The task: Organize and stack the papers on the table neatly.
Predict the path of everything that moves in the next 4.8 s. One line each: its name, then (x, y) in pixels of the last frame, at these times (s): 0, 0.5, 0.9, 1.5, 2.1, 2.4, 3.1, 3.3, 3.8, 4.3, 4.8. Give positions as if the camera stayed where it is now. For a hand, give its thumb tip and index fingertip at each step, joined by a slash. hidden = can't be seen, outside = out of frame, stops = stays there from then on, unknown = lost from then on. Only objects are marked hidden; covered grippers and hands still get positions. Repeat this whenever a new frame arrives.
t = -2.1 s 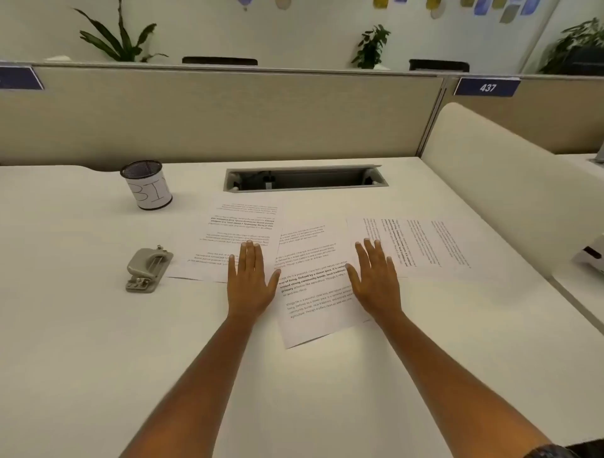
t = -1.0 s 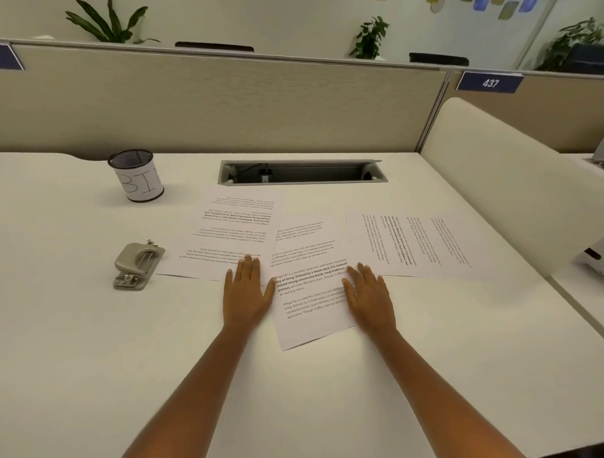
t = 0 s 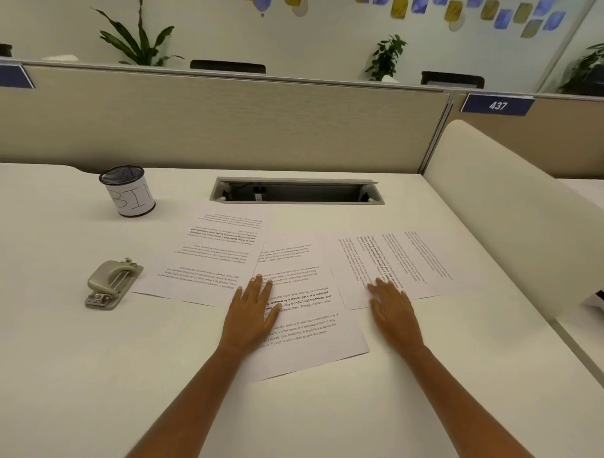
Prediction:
printed sheet of paper: (210, 251) (210, 251) (210, 251) (210, 251) (210, 251) (210, 251) (222, 251) (222, 259) (264, 281) (234, 280) (268, 304)
printed sheet of paper: (294, 302) (292, 308) (287, 304) (285, 308) (285, 307) (280, 308) (280, 308) (280, 308) hidden hidden hidden
printed sheet of paper: (398, 263) (367, 280) (358, 282) (337, 294) (338, 299) (342, 302) stops
left hand: (277, 303)/(268, 274) (280, 301)/(269, 275) (272, 299)/(251, 276) (290, 302)/(281, 273) (293, 298)/(281, 278) (257, 289)/(244, 264) (234, 295)/(227, 270) (241, 282)/(238, 251) (296, 287)/(295, 258) (272, 297)/(245, 275) (273, 306)/(264, 271)
right hand: (374, 298)/(369, 284) (388, 296)/(387, 312) (367, 300)/(379, 281) (353, 311)/(356, 283) (354, 306)/(375, 283) (352, 306)/(370, 282) stops

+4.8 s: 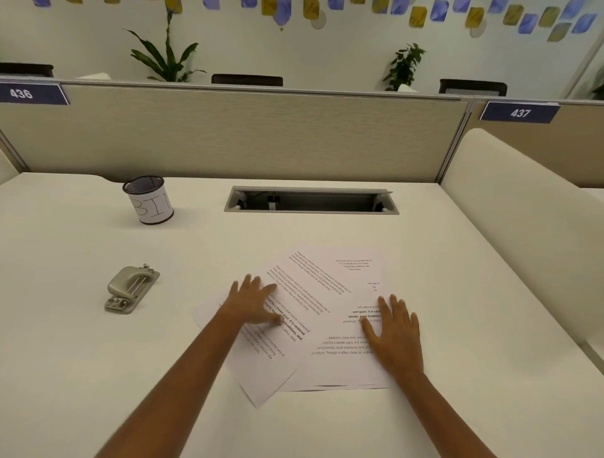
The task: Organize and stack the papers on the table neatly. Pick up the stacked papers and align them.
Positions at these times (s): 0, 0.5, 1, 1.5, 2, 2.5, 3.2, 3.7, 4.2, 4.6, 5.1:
printed sheet of paper: (278, 314) (288, 308) (296, 309) (312, 304) (308, 297) (316, 304) (324, 297) (324, 290) (326, 233) (323, 236) (329, 239)
left hand: (283, 316)/(275, 280) (299, 310)/(265, 293) (261, 298)/(240, 300) (284, 312)/(263, 302) (286, 311)/(264, 301) (285, 311)/(265, 301) (273, 295)/(264, 302) (273, 292)/(267, 300) (273, 245)/(276, 236) (268, 259)/(272, 261) (273, 267)/(280, 265)
right hand: (364, 317)/(382, 294) (359, 316)/(378, 295) (385, 310)/(411, 308) (349, 305)/(361, 308) (326, 299)/(317, 301) (361, 316)/(359, 318) (374, 317)/(371, 321) (372, 317)/(369, 305) (369, 276)/(371, 267) (369, 275)/(365, 271) (366, 291)/(385, 279)

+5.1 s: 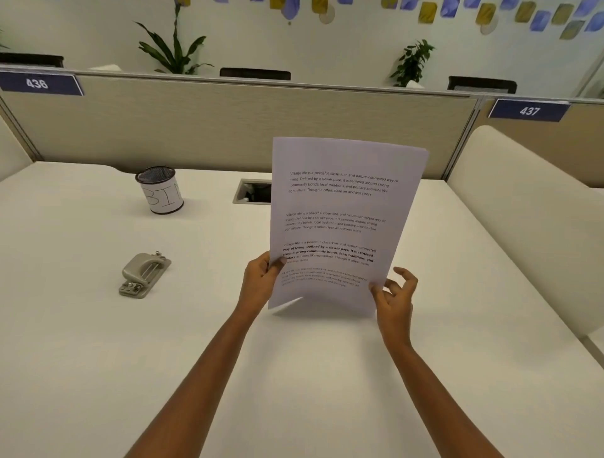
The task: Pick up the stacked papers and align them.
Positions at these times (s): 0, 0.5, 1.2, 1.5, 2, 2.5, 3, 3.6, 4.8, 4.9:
printed sheet of paper: (338, 229) (313, 237) (323, 257) (335, 269) (324, 253) (322, 256) (325, 260) (340, 256) (321, 234) (320, 230)
left hand: (282, 256)/(289, 254) (278, 267)/(282, 257) (271, 270)/(271, 261) (242, 257)/(241, 247) (252, 257)/(253, 246) (249, 262)/(252, 255) (258, 271)/(263, 270) (287, 286)/(290, 278) (265, 250)/(265, 231) (264, 249)/(264, 230)
right hand: (372, 282)/(391, 270) (374, 295)/(376, 290) (362, 304)/(361, 293) (384, 309)/(382, 299) (389, 270)/(391, 257) (386, 277)/(388, 267) (395, 287)/(394, 280) (349, 297)/(357, 278) (365, 265)/(365, 254) (367, 263)/(365, 252)

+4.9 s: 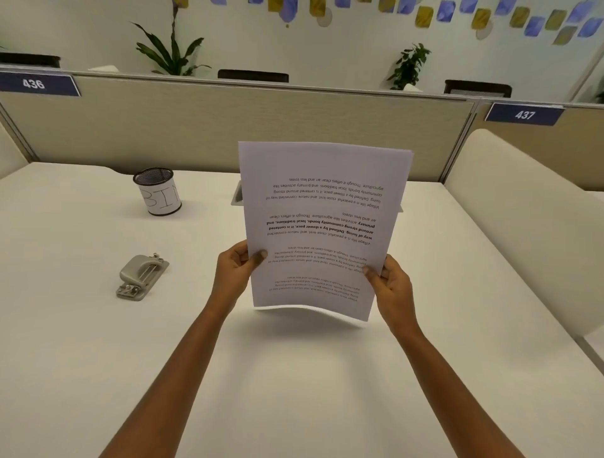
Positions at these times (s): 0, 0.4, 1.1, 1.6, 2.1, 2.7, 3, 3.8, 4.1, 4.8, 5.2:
printed sheet of paper: (319, 232) (317, 237) (298, 228) (324, 270) (323, 291) (321, 247) (317, 246) (314, 252) (307, 243) (339, 247) (344, 254)
left hand: (263, 251)/(263, 232) (268, 256)/(269, 253) (266, 256)/(270, 246) (269, 269)/(270, 260) (221, 259)/(239, 262) (248, 257)/(249, 248) (247, 266)/(246, 252) (249, 259)/(251, 250) (247, 254)/(251, 246) (300, 286)/(296, 277) (268, 267)/(274, 259)
right hand: (366, 265)/(365, 254) (361, 272)/(360, 262) (360, 297)/(363, 293) (357, 296)/(356, 286) (392, 303)/(384, 291) (397, 273)/(390, 262) (389, 270)/(382, 262) (391, 262)/(386, 255) (391, 258)/(391, 253) (361, 285)/(367, 266) (382, 280)/(382, 261)

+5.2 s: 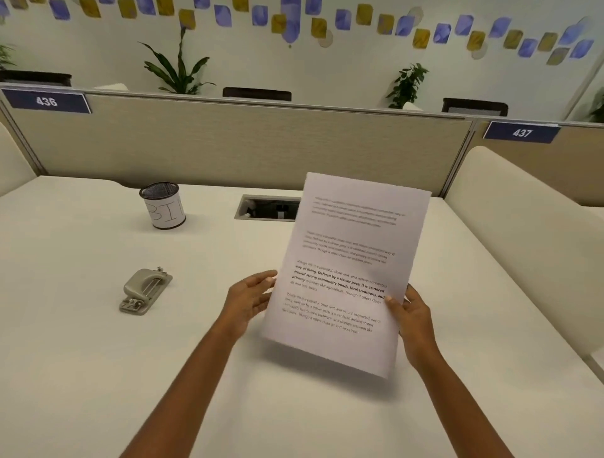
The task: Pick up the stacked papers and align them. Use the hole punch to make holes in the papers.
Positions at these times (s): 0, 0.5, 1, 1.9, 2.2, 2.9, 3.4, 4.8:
printed sheet of paper: (347, 269) (329, 235) (330, 244) (305, 264) (303, 278) (294, 286) (299, 296) (306, 297)
grey metal hole punch: (144, 290) (144, 290) (144, 290) (144, 290) (147, 289) (185, 284) (224, 282) (243, 284)
left hand: (272, 281)/(277, 273) (261, 250)/(264, 238) (261, 261)/(264, 248) (198, 267)/(200, 262) (142, 274)/(127, 281) (184, 276)/(174, 278) (224, 271)/(216, 276) (242, 274)/(240, 276)
right hand: (386, 296)/(386, 277) (371, 270)/(368, 259) (368, 278)/(368, 264) (348, 294)/(343, 281) (343, 307)/(339, 294) (334, 315)/(330, 302) (342, 326)/(338, 312) (352, 324)/(348, 310)

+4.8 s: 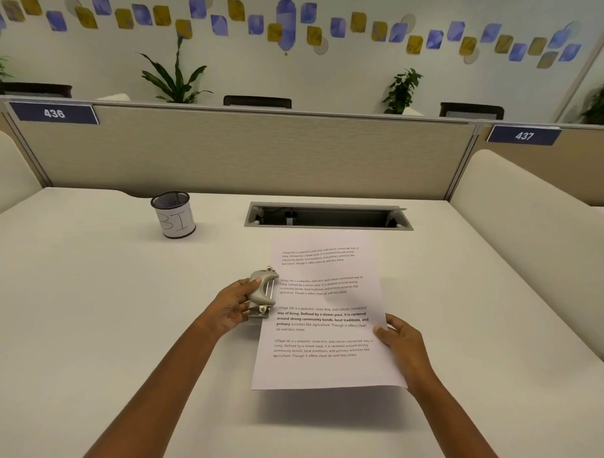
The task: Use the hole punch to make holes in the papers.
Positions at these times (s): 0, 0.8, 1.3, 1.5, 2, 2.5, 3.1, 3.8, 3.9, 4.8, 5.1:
printed sheet of paper: (326, 304) (325, 306) (327, 304) (328, 304) (329, 302) (345, 292) (369, 292) (362, 291) (361, 291) (362, 295) (367, 292)
grey metal hole punch: (261, 292) (264, 296) (267, 296) (268, 294) (270, 293) (264, 281) (215, 283) stops
left hand: (260, 282)/(258, 285) (264, 287)/(269, 292) (264, 292)/(266, 293) (265, 290)/(267, 292) (269, 290)/(272, 285) (264, 271)/(266, 274) (220, 274)/(215, 278) (218, 277)/(211, 286) (216, 280)/(208, 284) (263, 268)/(259, 261) (312, 287)/(320, 288)
right hand: (373, 330)/(368, 316) (374, 329)/(368, 315) (376, 328)/(372, 314) (376, 327)/(373, 314) (377, 327)/(374, 314) (390, 322)/(389, 308) (413, 323)/(415, 311) (406, 321)/(405, 309) (405, 321)/(404, 309) (409, 324)/(409, 310) (414, 319)/(413, 304)

